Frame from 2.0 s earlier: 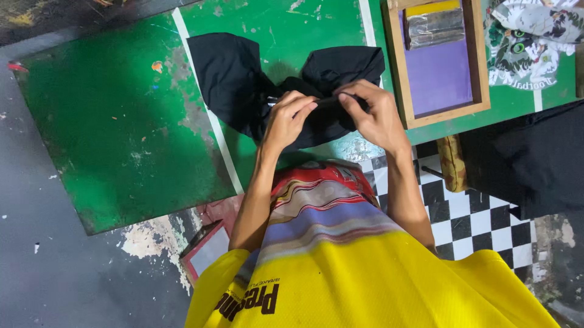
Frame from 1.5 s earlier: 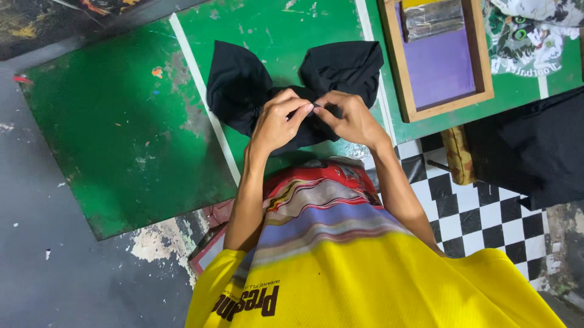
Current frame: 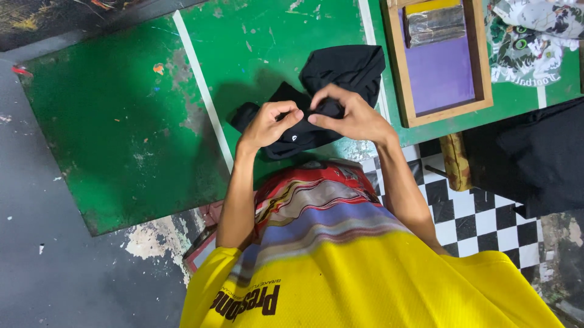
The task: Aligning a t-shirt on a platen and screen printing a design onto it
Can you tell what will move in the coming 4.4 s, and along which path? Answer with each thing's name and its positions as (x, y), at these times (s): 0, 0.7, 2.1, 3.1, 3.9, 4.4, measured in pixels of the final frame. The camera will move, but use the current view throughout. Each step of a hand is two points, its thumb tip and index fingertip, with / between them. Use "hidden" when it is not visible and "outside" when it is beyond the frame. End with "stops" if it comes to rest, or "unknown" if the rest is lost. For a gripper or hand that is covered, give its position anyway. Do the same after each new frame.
left hand: (301, 112)/(297, 124) (298, 124)/(291, 134) (287, 113)/(286, 99) (282, 112)/(282, 110) (269, 115)/(295, 105) (309, 110)/(298, 89)
right hand: (313, 118)/(311, 105) (306, 120)/(311, 119) (308, 89)/(309, 91) (330, 79)/(338, 67) (354, 42)/(336, 58) (309, 103)/(306, 87)

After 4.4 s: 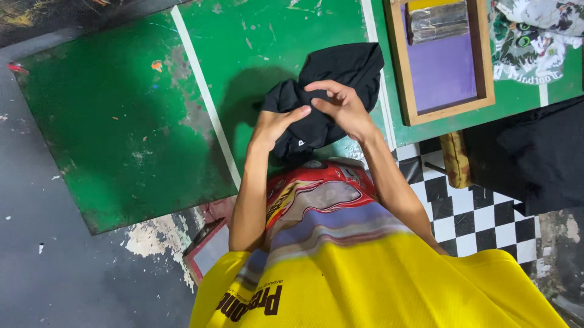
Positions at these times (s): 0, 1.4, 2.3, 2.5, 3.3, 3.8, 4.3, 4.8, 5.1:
black t-shirt with white lettering: (321, 96) (313, 92) (326, 104) (327, 103) (337, 102) (349, 101) (356, 104) (373, 99) (358, 97)
left hand: (311, 109)/(300, 87) (248, 89)/(245, 91) (289, 147)/(278, 116) (296, 154)/(287, 123) (326, 160)/(315, 124) (347, 152)/(325, 120) (356, 152)/(335, 120) (437, 135)/(435, 93) (373, 139)/(380, 136)

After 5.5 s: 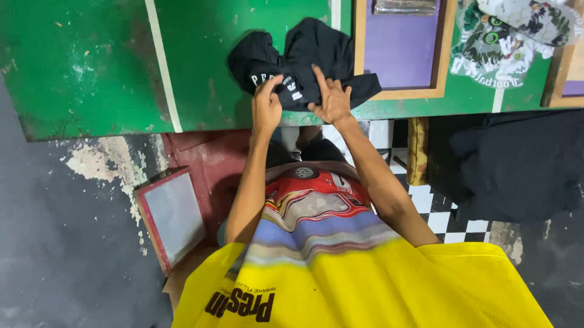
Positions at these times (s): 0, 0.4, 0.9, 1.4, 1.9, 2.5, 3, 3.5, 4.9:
black t-shirt with white lettering: (301, 68) (300, 104) (271, 149) (267, 154) (257, 164) (254, 155) (257, 134) (247, 29) (238, 17)
left hand: (273, 93)/(285, 75) (279, 101)/(295, 86) (248, 140)/(248, 131) (227, 161)/(218, 150) (202, 163)/(190, 161) (166, 160)/(164, 148) (175, 159)/(157, 141) outside (187, 89)/(187, 93)
right hand: (311, 105)/(316, 68) (294, 140)/(308, 117) (288, 171)/(297, 153) (312, 163)/(310, 152) (323, 161)/(320, 152) (351, 138)/(345, 134) (355, 117)/(360, 114) outside outside

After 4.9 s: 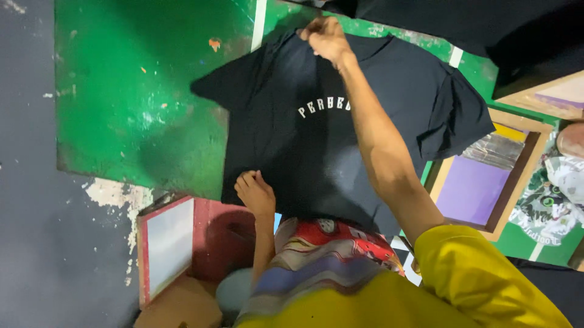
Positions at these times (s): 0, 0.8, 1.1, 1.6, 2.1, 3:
black t-shirt with white lettering: (333, 128) (360, 189) (393, 179) (332, 160) (309, 188) (330, 125)
left hand: (257, 174)/(255, 176) (266, 236)/(265, 234) (330, 253)/(328, 249) (260, 224)/(240, 222) (265, 148)/(248, 137) (294, 88)/(282, 69)
right hand: (303, 34)/(303, 38) (431, 66)/(449, 78) (506, 80)/(515, 84) (307, 58)/(314, 40) (343, 149)/(362, 136) (370, 109)/(393, 93)

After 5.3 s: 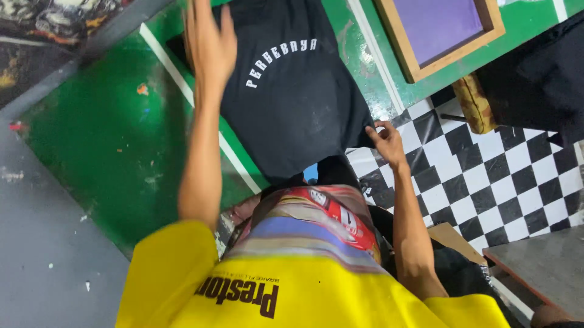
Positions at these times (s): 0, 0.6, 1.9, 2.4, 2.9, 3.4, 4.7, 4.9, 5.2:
black t-shirt with white lettering: (287, 91) (287, 92) (288, 69) (291, 71) (300, 73) (296, 62) (292, 70) (291, 72) (299, 81)
left hand: (223, 39)/(206, 15) (267, 158)/(270, 162) (192, 17)/(195, 20) (184, 50)/(179, 46) (216, 86)/(206, 83) (242, 51)/(245, 57) (262, 130)/(242, 128) (278, 151)/(273, 157) (272, 153)/(271, 161)
right hand: (366, 128)/(373, 128) (365, 114)/(368, 113) outside outside (207, 51)/(209, 42) (184, 17)/(194, 15) (365, 74)/(378, 59) (373, 99)/(384, 99) (383, 90)/(390, 90)

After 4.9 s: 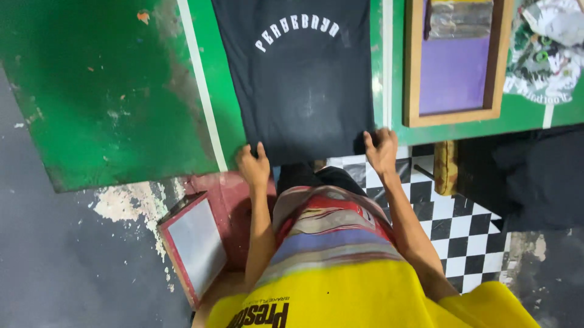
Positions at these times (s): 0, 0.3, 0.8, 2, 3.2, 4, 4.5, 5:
black t-shirt with white lettering: (301, 73) (305, 84) (303, 72) (292, 71) stops
wooden screen frame with purple mesh and squeegee: (456, 53) (456, 53) (456, 53) (456, 53) (438, 59) (304, 78) (302, 75) (301, 72)
left hand: (258, 143)/(251, 147) (252, 142)/(248, 149) (275, 118)/(259, 102) (359, 39)/(360, 31) (404, 60)/(390, 59) (265, 85)/(252, 72) stops
right hand: (365, 131)/(374, 135) (377, 127)/(383, 130) (351, 110)/(371, 95) (382, 45)/(388, 39) (478, 72)/(491, 54) (344, 94)/(355, 84) (340, 89)/(352, 82) (340, 84)/(350, 80)

